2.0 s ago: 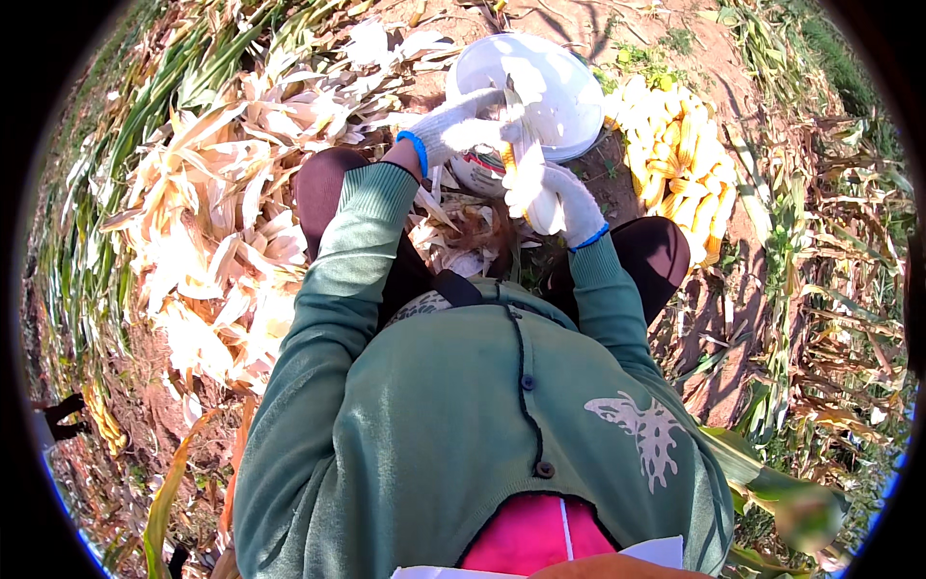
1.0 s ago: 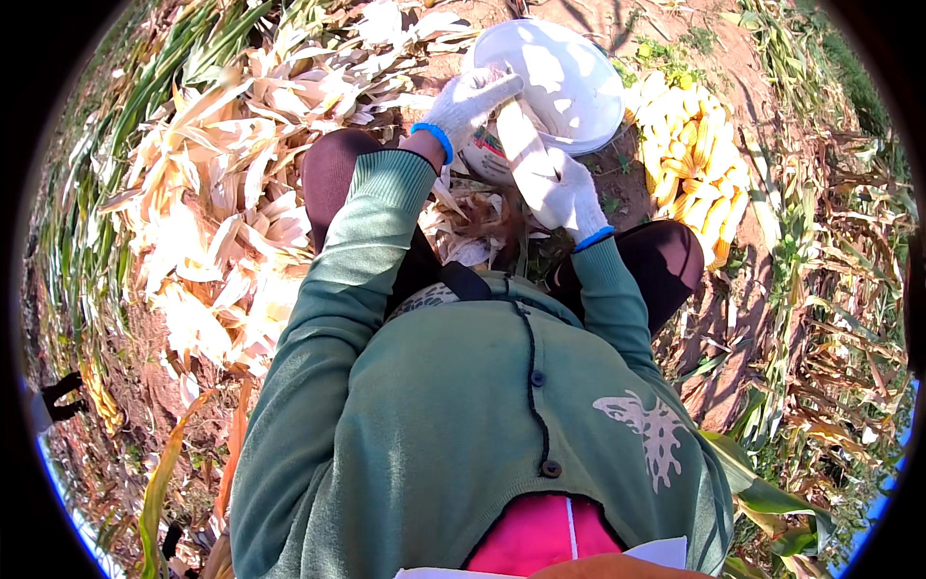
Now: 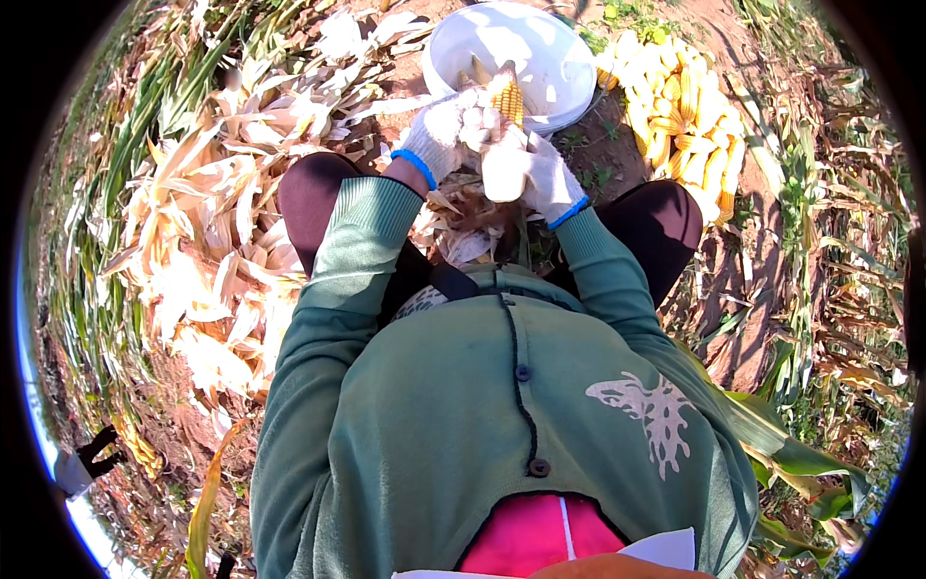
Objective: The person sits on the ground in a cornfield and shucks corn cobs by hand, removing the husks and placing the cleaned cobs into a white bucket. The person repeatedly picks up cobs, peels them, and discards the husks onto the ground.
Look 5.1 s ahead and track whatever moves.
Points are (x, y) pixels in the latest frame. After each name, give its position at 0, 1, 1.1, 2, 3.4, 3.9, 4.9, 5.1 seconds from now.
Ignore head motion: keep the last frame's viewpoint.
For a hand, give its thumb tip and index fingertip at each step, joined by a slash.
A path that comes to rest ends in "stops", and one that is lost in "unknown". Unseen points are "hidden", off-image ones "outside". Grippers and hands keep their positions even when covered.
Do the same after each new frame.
yellow corn cob: (505, 123) (598, 110) (598, 111) (552, 113) (572, 127) (578, 121) (742, 170) (706, 249)
pale corn husk: (489, 145) (515, 134) (526, 135) (509, 128) (510, 163) (460, 161) (393, 79) (272, 88)
left hand: (468, 92)/(484, 94) (482, 95)/(482, 91) (511, 119)/(500, 97) (503, 111)/(503, 106) (525, 173)/(528, 165) (489, 119)/(496, 106) (413, 44)/(411, 45) (273, 14)/(269, 20)
right hand: (511, 140)/(499, 125) (595, 101)/(590, 92) (587, 102)/(582, 94) (539, 113)/(545, 103) (577, 100)/(563, 101) (586, 99)/(551, 98) (744, 164)/(730, 157) (720, 238)/(709, 237)

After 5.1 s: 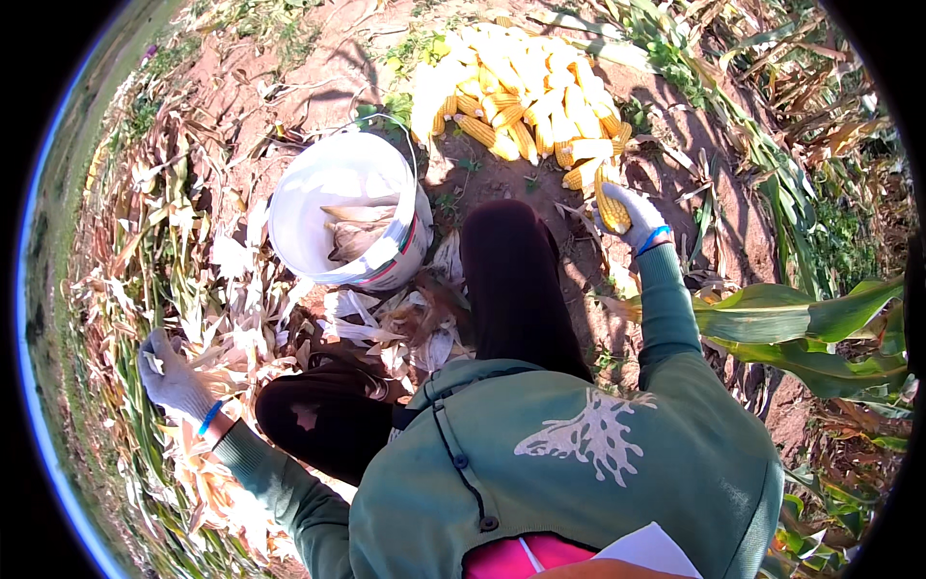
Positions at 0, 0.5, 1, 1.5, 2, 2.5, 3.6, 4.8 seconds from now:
corn ear in pale husk: hidden hidden hidden hidden hidden hidden (352, 226) (315, 159)
left hand: (162, 327)/(164, 327) (269, 495)/(247, 497) (206, 291)/(208, 283) (237, 212)/(263, 208) (165, 240)/(203, 211) (131, 294)/(158, 256) (141, 239)/(164, 231) (224, 220)/(223, 204)
right hand: (614, 182)/(606, 189) (610, 54)/(603, 59) (524, 58)/(518, 62) (362, 192)/(359, 179) (240, 233)/(248, 233) (241, 191)/(247, 184) (353, 259)/(349, 248) (317, 108)/(314, 111)

